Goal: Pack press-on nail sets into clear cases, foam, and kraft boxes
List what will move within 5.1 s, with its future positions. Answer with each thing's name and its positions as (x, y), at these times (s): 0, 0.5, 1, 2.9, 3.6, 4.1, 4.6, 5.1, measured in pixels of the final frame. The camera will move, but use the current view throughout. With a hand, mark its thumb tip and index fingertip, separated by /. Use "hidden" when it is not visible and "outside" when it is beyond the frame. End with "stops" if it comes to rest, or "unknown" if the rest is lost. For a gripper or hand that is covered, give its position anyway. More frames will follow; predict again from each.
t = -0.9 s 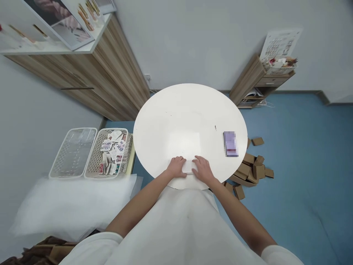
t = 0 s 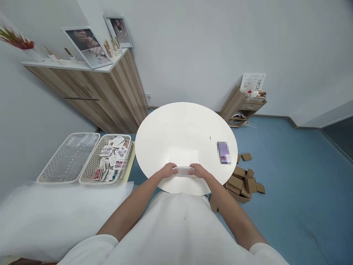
white foam wrapping sheet: (184, 169) (182, 168) (186, 167) (177, 169) (181, 169) (182, 168) (183, 177) (183, 171)
left hand: (178, 172)/(177, 172) (172, 168)/(169, 170) (176, 168)/(179, 159) (172, 176)/(169, 174) (179, 178)/(183, 180) (180, 181)/(182, 172) (182, 191)/(183, 180) (180, 176)/(179, 174)
right hand: (189, 174)/(190, 172) (192, 168)/(193, 169) (196, 168)/(198, 163) (183, 182)/(182, 172) (185, 175)/(183, 172) (182, 186)/(181, 170) (185, 190)/(183, 181) (186, 173)/(187, 170)

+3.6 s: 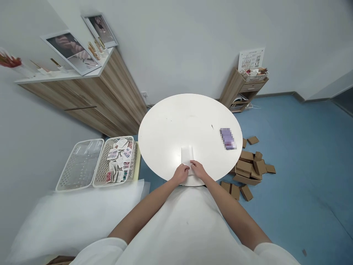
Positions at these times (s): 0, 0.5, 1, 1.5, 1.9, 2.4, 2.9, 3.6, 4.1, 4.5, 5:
white foam wrapping sheet: (188, 160) (188, 160) (190, 167) (190, 162) (189, 162) (190, 162) (171, 154) (150, 146) stops
left hand: (186, 170)/(190, 170) (188, 172)/(189, 164) (191, 181)/(190, 170) (187, 167)/(185, 165) (185, 164)/(177, 158) (187, 167)/(181, 163) (170, 162)/(165, 158) (148, 156)/(146, 148) (149, 160)/(145, 153) (154, 170)/(153, 165) (152, 190)/(151, 184)
right hand: (192, 166)/(189, 163) (190, 176)/(187, 162) (194, 179)/(191, 171) (192, 164)/(194, 161) (196, 165)/(200, 156) (194, 172)/(192, 163) (174, 164)/(174, 155) (152, 154)/(154, 145) (156, 158)/(159, 148) (161, 165)/(161, 158) (156, 180)/(154, 178)

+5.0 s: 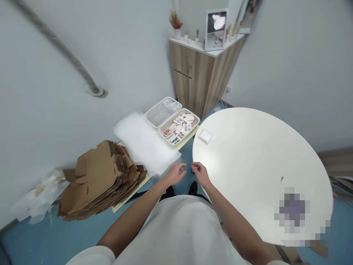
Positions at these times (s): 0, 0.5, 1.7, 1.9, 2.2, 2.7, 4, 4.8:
kraft cardboard mailer box: (95, 173) (95, 173) (102, 169) (101, 168) (100, 168) (113, 175) (227, 173) (234, 174)
left hand: (187, 171)/(189, 166) (110, 192)/(109, 178) (94, 194)/(100, 195) (81, 196)/(90, 196) (74, 209)/(88, 203) (67, 214)/(69, 201) (206, 174)/(210, 165) (218, 192)/(220, 184)
right hand: (193, 167)/(192, 164) (137, 171)/(138, 162) (99, 184)/(100, 178) (100, 203)/(106, 197) (106, 178)/(120, 160) (131, 174)/(136, 174) (250, 202)/(242, 197) (256, 208)/(260, 205)

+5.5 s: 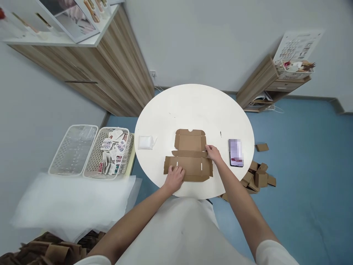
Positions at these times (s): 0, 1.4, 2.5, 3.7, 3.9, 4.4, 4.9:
kraft cardboard mailer box: (189, 156) (183, 163) (178, 168) (181, 167) (183, 167) (185, 168) (188, 170)
left hand: (182, 179)/(184, 174) (161, 180)/(156, 163) (162, 176)/(162, 172) (170, 191)/(170, 163) (172, 190)/(172, 163) (175, 194)/(174, 166) (178, 197)/(176, 168)
right hand: (207, 147)/(206, 149) (189, 188)/(191, 168) (181, 196)/(184, 171) (188, 190)/(199, 171) (198, 185)/(209, 175) (195, 183)/(198, 176) (200, 184)/(201, 181)

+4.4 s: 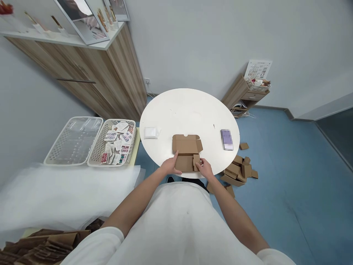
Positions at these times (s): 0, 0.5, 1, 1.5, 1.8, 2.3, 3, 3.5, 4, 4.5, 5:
white foam wrapping sheet: (151, 132) (151, 132) (151, 132) (151, 132) (151, 132) (151, 132) (149, 132) (152, 134) (176, 139) (201, 147) (202, 147)
kraft cardboard mailer box: (187, 154) (190, 155) (192, 148) (196, 141) stops
left hand: (181, 174)/(178, 152) (185, 176)/(181, 153) (186, 159)/(183, 155) (191, 151)/(188, 146) (187, 155)/(182, 149) (180, 153)/(174, 149) (149, 137)/(144, 131) (150, 141)/(150, 134) (171, 146)/(169, 138) (194, 154)/(192, 146) (194, 157)/(192, 146)
right hand: (198, 164)/(199, 160) (201, 166)/(201, 165) (203, 163)/(203, 158) (205, 158)/(205, 151) (204, 159)/(206, 151) (208, 154)/(212, 147) (156, 142)/(161, 138) (155, 141)/(160, 137) (179, 150)/(180, 143) (199, 157)/(199, 150) (196, 161)/(197, 151)

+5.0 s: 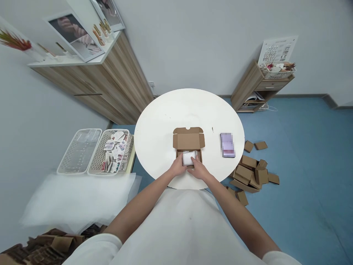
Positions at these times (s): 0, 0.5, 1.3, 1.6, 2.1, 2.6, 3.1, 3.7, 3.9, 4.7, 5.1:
kraft cardboard mailer box: (189, 148) (189, 148) (187, 148) (186, 154) (188, 157) (188, 162) (186, 161) (185, 161) (185, 161) (184, 162) (183, 166)
left hand: (186, 167)/(185, 154) (172, 142)/(174, 143) (165, 139)/(176, 141) (167, 144)/(175, 145) (177, 158)/(177, 153) (181, 173)/(179, 162) (179, 176)/(173, 159) (175, 163)/(172, 154) (173, 162)/(172, 154) (170, 156)/(171, 155) (170, 167)/(171, 160)
right hand: (188, 171)/(190, 159) (207, 139)/(205, 141) (210, 138)/(198, 139) (207, 144)/(198, 145) (205, 153)/(199, 150) (197, 171)/(197, 162) (195, 177)/(199, 159) (201, 158)/(197, 155) (200, 158)/(196, 155) (203, 158)/(200, 156) (196, 166)/(196, 161)

